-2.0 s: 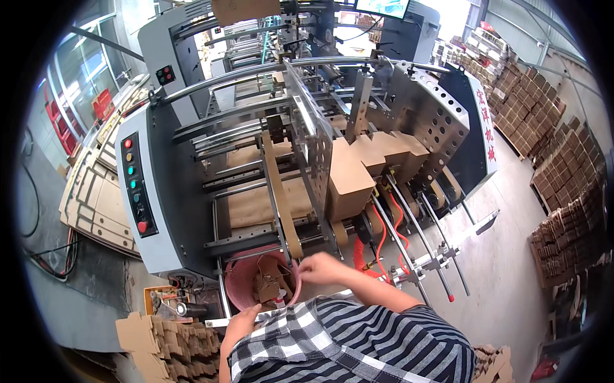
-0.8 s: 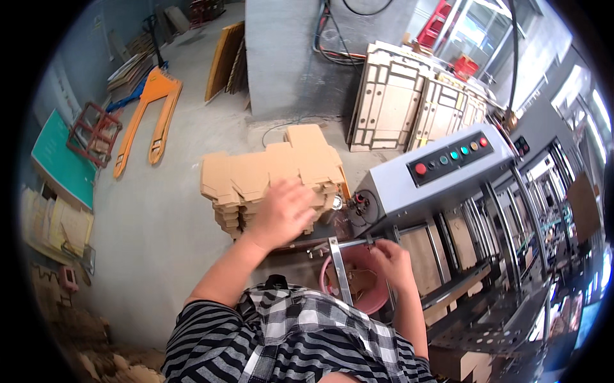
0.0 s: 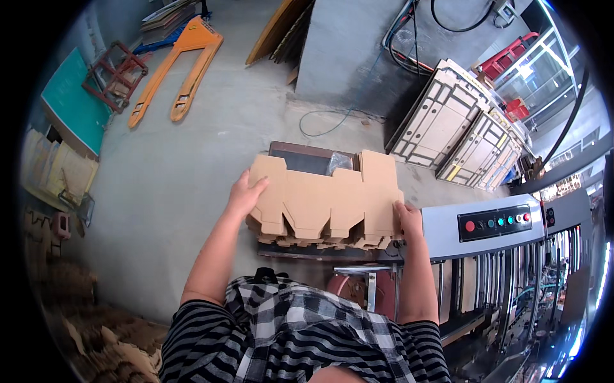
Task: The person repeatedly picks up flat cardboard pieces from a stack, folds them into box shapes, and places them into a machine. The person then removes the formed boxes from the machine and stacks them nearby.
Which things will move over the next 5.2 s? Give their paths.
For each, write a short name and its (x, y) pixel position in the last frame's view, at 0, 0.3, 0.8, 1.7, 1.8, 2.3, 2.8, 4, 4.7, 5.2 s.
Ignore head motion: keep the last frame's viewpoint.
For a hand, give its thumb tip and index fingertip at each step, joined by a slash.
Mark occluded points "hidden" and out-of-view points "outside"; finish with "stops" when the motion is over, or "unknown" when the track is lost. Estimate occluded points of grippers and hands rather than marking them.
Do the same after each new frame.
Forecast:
bundle of flat brown cardboard blanks: (326, 198) (325, 196) (333, 196) (341, 194) (341, 196) (343, 192) (343, 191) (350, 191) (350, 196) (347, 189)
left hand: (268, 178)/(256, 168) (265, 179)/(263, 179) (272, 184)/(264, 174) (269, 204)/(250, 156) (272, 206)/(252, 154) (276, 207)/(253, 148) (270, 194)/(256, 149) (352, 213)/(347, 167) (348, 212)/(346, 168) (343, 210)/(345, 168)
right hand: (398, 202)/(398, 209) (396, 194)/(394, 206) (406, 196)/(400, 200) (409, 224)/(412, 208) (411, 224)/(414, 206) (406, 223)/(412, 200) (406, 223)/(409, 208) (402, 223)/(408, 207) (440, 225)/(460, 192) (351, 208)/(364, 187)

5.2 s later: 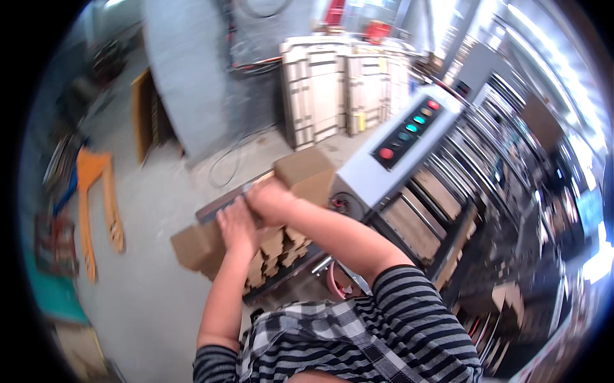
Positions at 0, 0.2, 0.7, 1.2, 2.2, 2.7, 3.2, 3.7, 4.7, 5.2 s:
bundle of flat brown cardboard blanks: (251, 211) (274, 205) (533, 256) (524, 317) (506, 289) (506, 286) stops
left hand: (263, 228)/(238, 197) (285, 224)/(269, 184) (450, 294)/(480, 265) (455, 310)/(484, 292) (423, 308)/(449, 289) (420, 310)/(446, 292) (417, 312)/(439, 298) (416, 316)/(434, 305) (412, 315)/(429, 305) (410, 315)/(424, 307)
right hand: (264, 222)/(261, 200) (290, 213)/(284, 189) (525, 298)/(534, 276) (530, 328)/(527, 326) (516, 292)/(514, 294) (514, 289)/(507, 289) (514, 289)/(502, 295) (510, 288)/(499, 291) (502, 312)/(502, 314) (501, 312)/(500, 316)

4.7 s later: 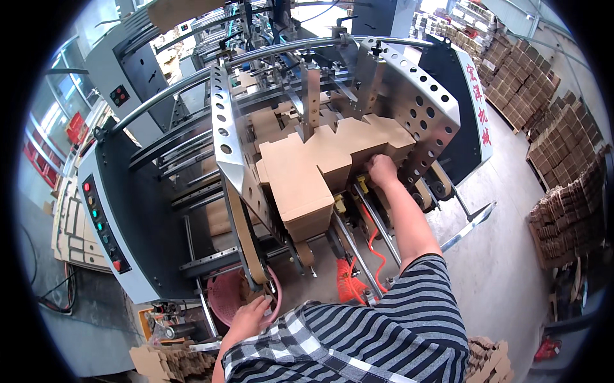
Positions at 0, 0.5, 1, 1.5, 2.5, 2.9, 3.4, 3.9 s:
right hand: (367, 164)/(371, 164) (365, 169)/(371, 169) (392, 167)/(396, 168) (392, 159)/(398, 162) (311, 227)/(320, 229) (305, 221)/(316, 224) (345, 199)/(350, 202) (344, 186)/(346, 185)

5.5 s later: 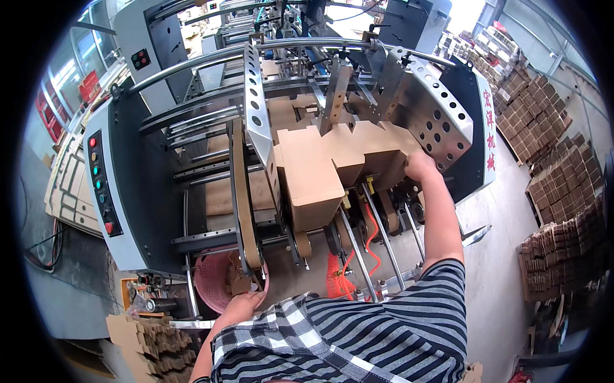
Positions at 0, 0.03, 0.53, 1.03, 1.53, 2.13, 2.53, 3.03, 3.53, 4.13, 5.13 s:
bundle of flat brown cardboard blanks: (129, 349) (129, 349) (129, 349) (129, 349) (129, 349) (129, 349) (129, 349) (144, 363) (146, 361) (142, 363) (134, 370)
left hand: (257, 309)/(265, 293) (257, 310)/(264, 293) (262, 316)/(263, 294) (259, 314)/(259, 293) (231, 325)/(222, 305) (171, 357)/(161, 350) outside outside outside outside outside
right hand: (410, 168)/(410, 165) (411, 167)/(411, 165) (364, 227)/(364, 225) (289, 292)/(288, 286) (263, 311)/(262, 306) (230, 337)/(228, 332) (184, 337)/(178, 329) (129, 300)/(129, 283) (130, 303)/(138, 298) (122, 313)/(130, 308) (130, 318)/(123, 312)

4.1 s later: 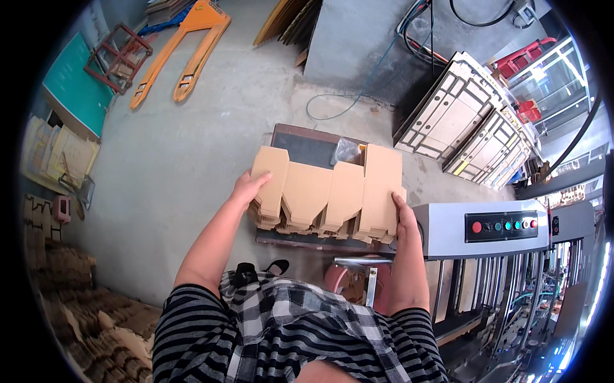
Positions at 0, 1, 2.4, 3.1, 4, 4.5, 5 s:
bundle of flat brown cardboard blanks: (328, 191) (334, 191) (335, 191) (337, 191) stops
left hand: (270, 174)/(265, 170) (264, 199)/(249, 151) (320, 210)/(326, 156) (332, 208)/(333, 167) (336, 211)/(336, 168) (335, 207)/(336, 166) (335, 198)/(338, 167)
right hand: (394, 194)/(388, 197) (397, 223)/(400, 207) (389, 225)/(394, 209) (388, 227)/(393, 209) (391, 227)/(395, 210) (408, 233)/(424, 195) (398, 224)/(410, 195)

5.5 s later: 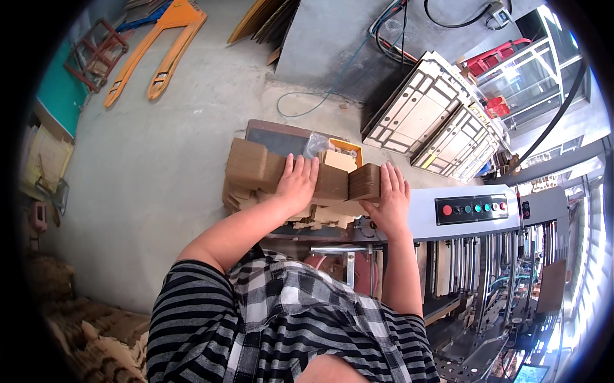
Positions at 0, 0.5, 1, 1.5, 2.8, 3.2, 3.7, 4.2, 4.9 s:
bundle of flat brown cardboard blanks: (315, 181) (314, 180) (314, 178) (315, 178) (306, 177) (332, 189) (429, 262) (468, 316) (441, 375)
left hand: (309, 182)/(314, 158) (312, 196)/(312, 158) (314, 193)/(315, 159) (311, 187)/(315, 159) (288, 188)/(297, 155) (314, 197)/(329, 170) (420, 251)/(447, 253) (444, 343)/(453, 349) (406, 340)/(418, 318)
right hand: (367, 200)/(387, 165) (356, 202)/(372, 164) (326, 194)/(333, 167) (332, 185)/(334, 164) (330, 285)/(340, 269) (343, 273)/(359, 248) (429, 265)/(448, 261) (443, 324)/(453, 332) outside/(435, 380)

